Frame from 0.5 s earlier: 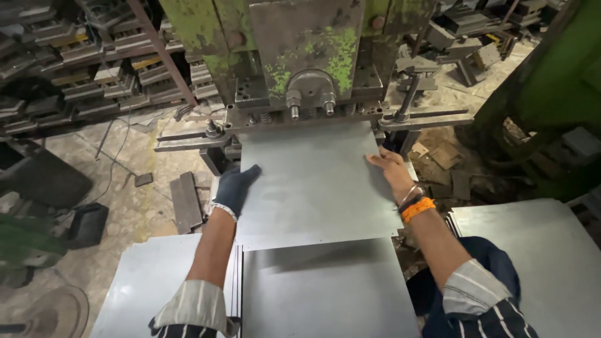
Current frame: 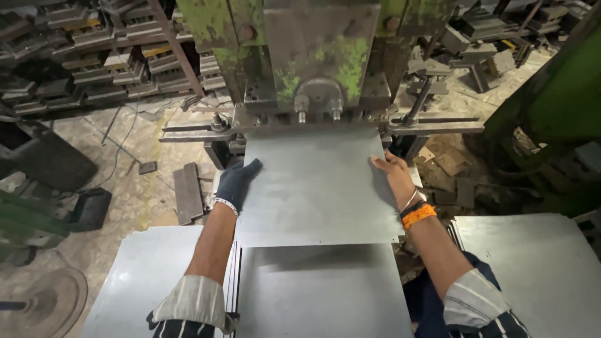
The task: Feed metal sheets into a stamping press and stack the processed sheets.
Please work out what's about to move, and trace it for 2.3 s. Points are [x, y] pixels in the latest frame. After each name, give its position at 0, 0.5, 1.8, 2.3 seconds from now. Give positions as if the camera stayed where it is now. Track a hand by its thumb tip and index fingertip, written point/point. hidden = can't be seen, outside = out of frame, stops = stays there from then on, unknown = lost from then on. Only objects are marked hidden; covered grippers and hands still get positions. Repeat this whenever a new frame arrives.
notched grey metal sheet: [316, 188] [317, 188] [325, 264] [323, 271]
left hand: [265, 160]/[257, 162] [268, 166]/[256, 161] [289, 229]/[251, 203] [292, 240]/[253, 213]
right hand: [369, 156]/[371, 152] [372, 163]/[374, 147] [379, 230]/[394, 217] [371, 239]/[382, 220]

